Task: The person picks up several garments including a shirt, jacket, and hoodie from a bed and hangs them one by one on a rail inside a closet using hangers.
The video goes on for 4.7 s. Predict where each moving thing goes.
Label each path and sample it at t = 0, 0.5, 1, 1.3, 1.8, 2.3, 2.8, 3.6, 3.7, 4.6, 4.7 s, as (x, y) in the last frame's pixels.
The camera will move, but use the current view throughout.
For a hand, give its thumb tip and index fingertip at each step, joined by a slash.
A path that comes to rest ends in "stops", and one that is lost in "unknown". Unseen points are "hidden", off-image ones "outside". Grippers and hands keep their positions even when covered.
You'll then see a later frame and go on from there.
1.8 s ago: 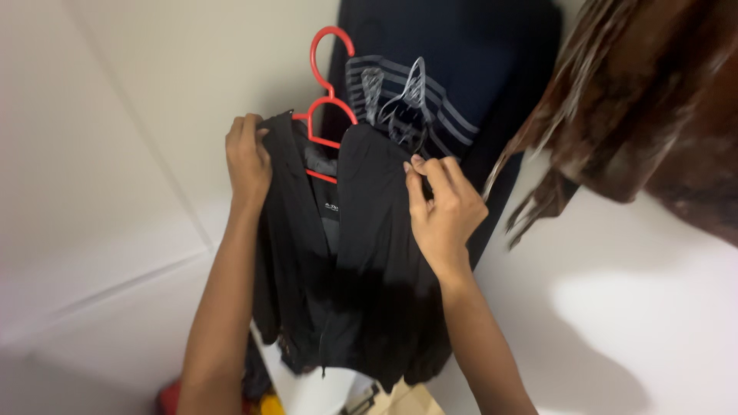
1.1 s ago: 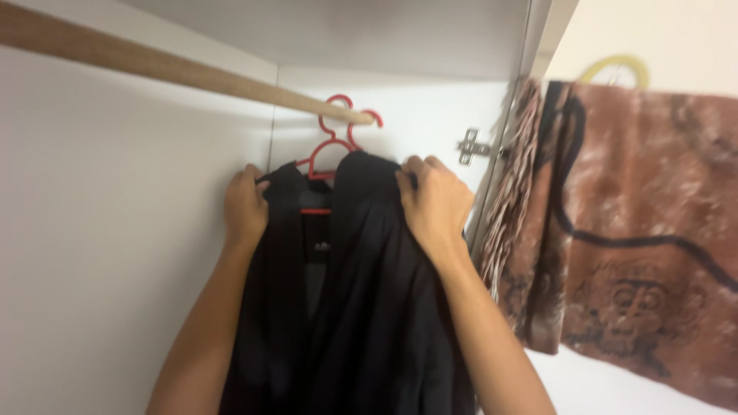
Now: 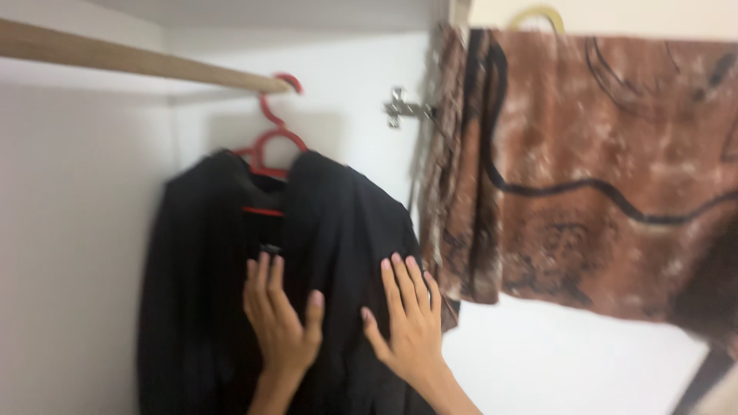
left hand: (316, 292)/(276, 259) outside outside outside outside outside outside outside outside unknown
right hand: (369, 311)/(388, 264) outside outside outside outside outside outside outside outside unknown

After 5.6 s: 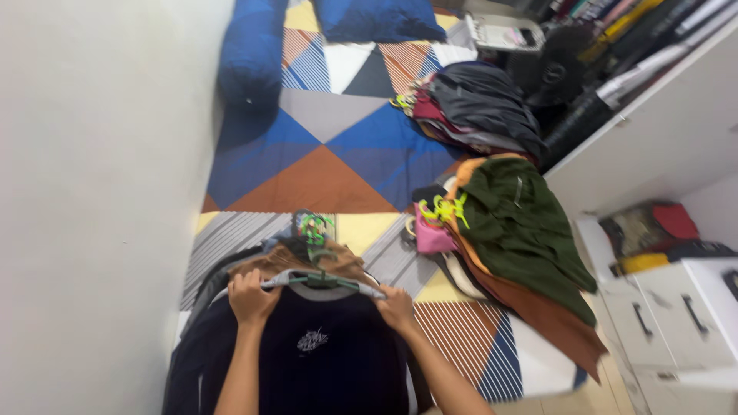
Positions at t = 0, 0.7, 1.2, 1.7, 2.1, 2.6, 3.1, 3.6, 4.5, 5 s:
navy shirt with grey collar on green hanger: (311, 363) outside outside outside (696, 336) (706, 280) (703, 242) (716, 192) outside outside
left hand: (286, 277)/(261, 284) (515, 350)/(501, 337) (682, 413)/(693, 378) (686, 354)/(691, 329) (714, 294)/(713, 273) (710, 209)/(710, 196) (719, 174)/(707, 170) outside outside outside
right hand: (371, 297)/(376, 290) outside outside outside outside outside outside outside outside outside

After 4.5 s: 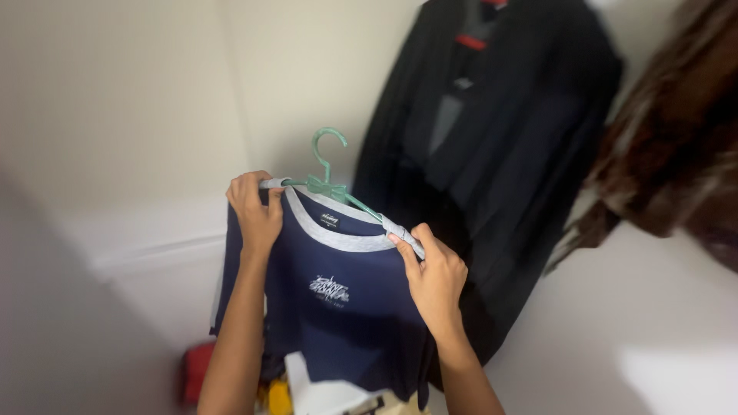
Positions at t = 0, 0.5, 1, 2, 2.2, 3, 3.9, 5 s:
navy shirt with grey collar on green hanger: (329, 317) (486, 194) (577, 126) (577, 117) (584, 114) (561, 178) (561, 178) hidden
left hand: (280, 185)/(271, 180) (480, 27)/(461, 26) outside outside outside (519, 166)/(504, 106) outside unknown
right hand: (394, 235)/(415, 247) (613, 39)/(649, 51) outside outside outside (543, 143)/(575, 93) outside unknown

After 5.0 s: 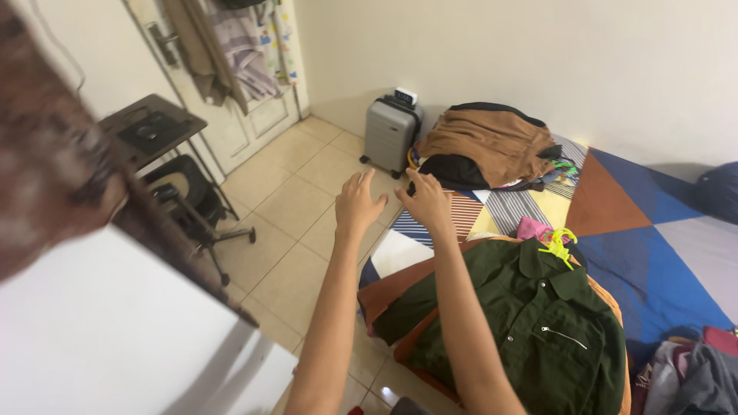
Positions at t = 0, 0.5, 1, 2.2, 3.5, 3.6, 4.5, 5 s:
brown hoodie with black sleeves on black hanger: (484, 144) (484, 144) (484, 144) (484, 144) (484, 144) (484, 144) (446, 96) (398, 111)
left hand: (385, 196)/(371, 170) (389, 182)/(381, 157) (396, 143)/(389, 122) (433, 103)/(444, 89) (510, 121)/(525, 115) (508, 124)/(519, 119) (482, 100)/(484, 95) (435, 64)/(445, 59)
right hand: (397, 189)/(411, 168) (405, 189)/(418, 170) (405, 154)/(417, 140) (442, 123)/(460, 120) (488, 148)/(497, 159) (491, 149)/(496, 160) (460, 135)/(460, 140) (374, 118)/(375, 121)

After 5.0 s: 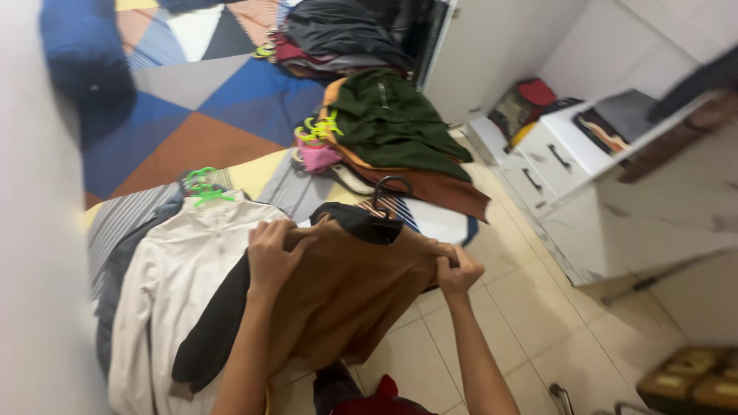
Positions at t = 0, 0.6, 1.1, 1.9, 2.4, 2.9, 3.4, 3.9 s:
brown hoodie with black sleeves on black hanger: (340, 294) (536, 299) (565, 272) (551, 157) (570, 117) (565, 68) (572, 45) (609, 42)
left hand: (313, 238)/(294, 229) (519, 248)/(511, 235) (559, 194)/(557, 185) (520, 102)/(523, 93) (532, 77)/(535, 73) (544, 26)/(545, 25) (571, 11)/(563, 6) (619, 1)/outside
right hand: (442, 256)/(444, 253) (636, 328)/(645, 340) (671, 278)/(676, 297) (618, 144)/(624, 152) (636, 77)/(641, 83) (630, 33)/(635, 39) (636, 24)/(638, 27) (673, 34)/(675, 39)

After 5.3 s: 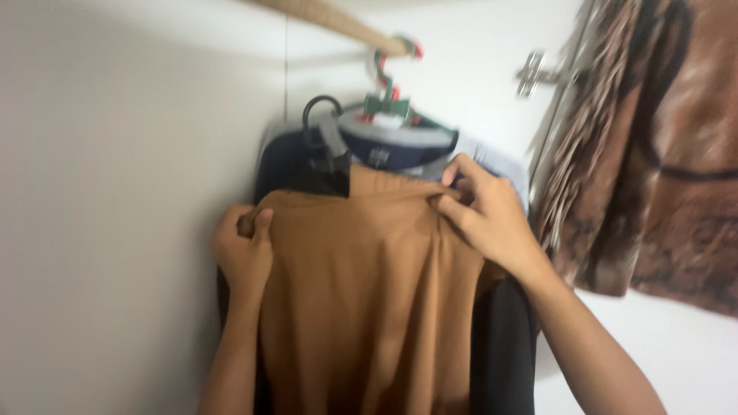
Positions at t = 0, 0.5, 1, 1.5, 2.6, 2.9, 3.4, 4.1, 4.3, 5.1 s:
brown hoodie with black sleeves on black hanger: (363, 311) (379, 187) (370, 201) (361, 223) (361, 223) (361, 223) hidden hidden hidden hidden
left hand: (274, 208)/(256, 222) (298, 101)/(285, 112) (308, 152)/(288, 116) (325, 181)/(288, 138) outside outside outside outside outside outside
right hand: (442, 197)/(453, 180) (451, 100)/(471, 91) (455, 173)/(451, 136) (428, 203)/(440, 162) outside outside outside outside outside outside

